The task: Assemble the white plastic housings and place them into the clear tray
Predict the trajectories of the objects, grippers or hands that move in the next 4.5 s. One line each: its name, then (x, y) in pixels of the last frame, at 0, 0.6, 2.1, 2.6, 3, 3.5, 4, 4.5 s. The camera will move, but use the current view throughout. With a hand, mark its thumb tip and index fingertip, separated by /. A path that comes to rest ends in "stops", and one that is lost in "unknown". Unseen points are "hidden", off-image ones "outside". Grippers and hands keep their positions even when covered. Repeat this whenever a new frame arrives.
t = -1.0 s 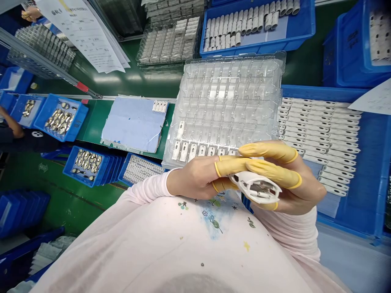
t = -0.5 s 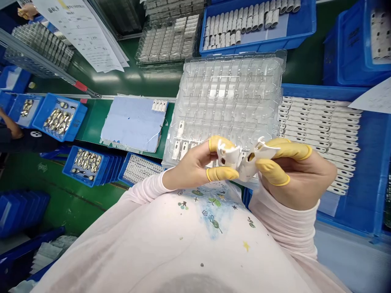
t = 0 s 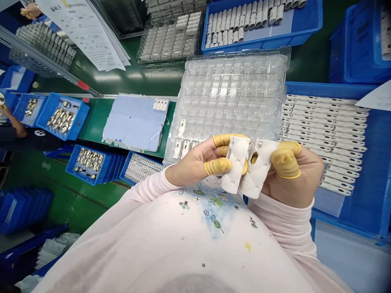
white plastic housing: (235, 164) (240, 164) (242, 158) (238, 152) (240, 146) (242, 136) (235, 132) (214, 133)
white plastic housing: (259, 168) (261, 169) (262, 160) (259, 154) (260, 148) (264, 141) (256, 135) (234, 140)
left hand: (230, 169)/(243, 141) (234, 165)/(242, 139) (230, 145)/(245, 132) (240, 139)/(242, 122) (228, 132)/(232, 124) (219, 132)/(229, 124) (214, 132)/(224, 122) (204, 122)/(209, 120)
right hand: (277, 153)/(270, 164) (279, 151)/(267, 160) (274, 150)/(255, 164) (275, 143)/(252, 145) (273, 130)/(255, 132) (258, 127)/(253, 131) (250, 125)/(248, 128) (239, 121)/(233, 133)

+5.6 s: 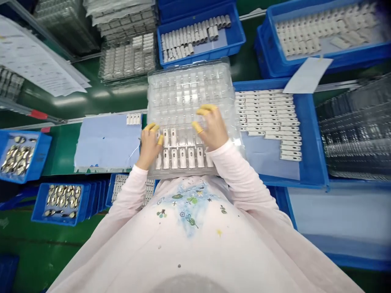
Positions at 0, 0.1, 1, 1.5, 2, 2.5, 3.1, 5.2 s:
white plastic housing: (291, 153) (291, 153) (292, 140) (293, 133) (241, 144) (228, 152) (230, 159) (229, 167)
white plastic housing: (291, 158) (291, 158) (289, 149) (288, 144) (242, 159) (245, 162) (240, 170) hidden
left hand: (160, 136)/(159, 127) (153, 140)/(148, 130) (146, 140)/(136, 131) (193, 145)/(203, 136) (225, 143)/(242, 121) (234, 174)/(242, 143) (232, 184)/(243, 153) (228, 182)/(239, 160)
right hand: (195, 122)/(195, 114) (253, 115)/(257, 111) unknown

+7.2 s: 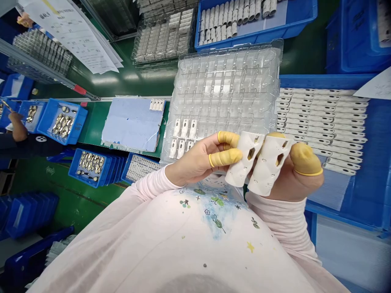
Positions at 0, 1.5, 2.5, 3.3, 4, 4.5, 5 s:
white plastic housing: (244, 160) (243, 143) (223, 132) (209, 130) (202, 129) stops
white plastic housing: (269, 165) (261, 143) (248, 134) (211, 130) stops
white plastic housing: hidden (340, 162) (340, 162) (340, 162) (336, 162) (334, 162) (331, 159)
white plastic housing: hidden (337, 169) (337, 169) (337, 169) (329, 167) (327, 166) (318, 165)
left hand: (245, 158)/(237, 150) (229, 131)/(232, 129) (215, 125)/(217, 118) (200, 126)/(203, 119) (191, 135)/(194, 130) stops
right hand: (301, 141)/(269, 162) (270, 129)/(256, 130) (257, 117)/(254, 123) (211, 129)/(209, 122) (350, 150)/(361, 152) (335, 151)/(343, 154) (326, 150)/(349, 154)

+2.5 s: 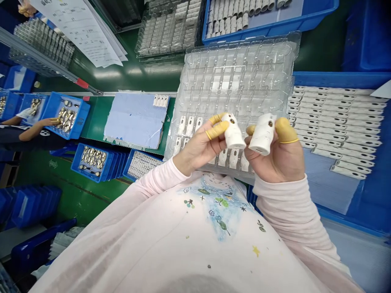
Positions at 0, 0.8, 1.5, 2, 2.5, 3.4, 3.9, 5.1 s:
white plastic housing: (233, 132) (217, 129) (208, 127) stops
white plastic housing: (263, 135) (218, 129) stops
white plastic housing: (353, 166) (353, 166) (347, 165) (345, 165) (343, 162) (282, 145) (265, 155) (263, 177)
white plastic housing: (349, 173) (349, 173) (340, 170) (336, 169) (327, 168) (296, 174) (294, 172) hidden
left hand: (224, 124)/(227, 117) (205, 124)/(209, 117) (197, 134)/(199, 128) (195, 133)/(197, 128) (196, 131)/(198, 127) (268, 157)/(277, 125) (276, 175)/(281, 148) (261, 196)/(278, 176)
right hand: (273, 117)/(267, 123) (217, 127)/(215, 120) (363, 152)/(374, 155) (347, 153)/(355, 156) (337, 152)/(362, 157) (276, 138)/(313, 133) outside/(369, 109) unknown

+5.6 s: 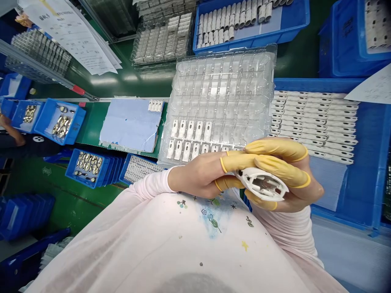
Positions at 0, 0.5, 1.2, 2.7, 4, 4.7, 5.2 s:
white plastic housing: (243, 176) (239, 149) (237, 151) (243, 157) (248, 135) (240, 128) (223, 125)
white plastic housing: (265, 185) (281, 164) (259, 158) (265, 165) (271, 138) (260, 132) (245, 125)
left hand: (245, 192)/(262, 171) (244, 168)/(241, 141) (237, 149)/(243, 144) (246, 150)/(234, 150) (228, 133)/(234, 126) (221, 130)/(230, 121) (228, 117)/(224, 111)
right hand: (244, 188)/(250, 158) (250, 166)/(275, 159) (270, 149)/(265, 148) (290, 148)/(264, 175) (269, 127)/(258, 127) (257, 125)/(247, 126) (236, 121)/(246, 120)

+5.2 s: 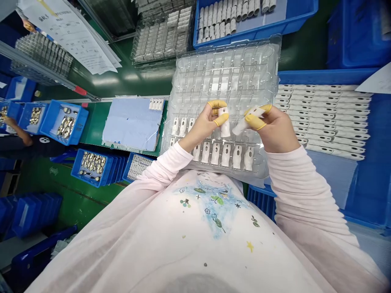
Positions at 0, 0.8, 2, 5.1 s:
white plastic housing: (224, 122) (218, 129) stops
white plastic housing: (247, 121) (229, 129) stops
white plastic housing: hidden hidden (311, 146) (256, 154)
left hand: (229, 113)/(225, 107) (212, 127)/(217, 121) (211, 126)/(214, 121) (265, 170)/(267, 151)
right hand: (238, 117)/(249, 116) (269, 116)/(275, 107) (320, 133)/(331, 135) unknown

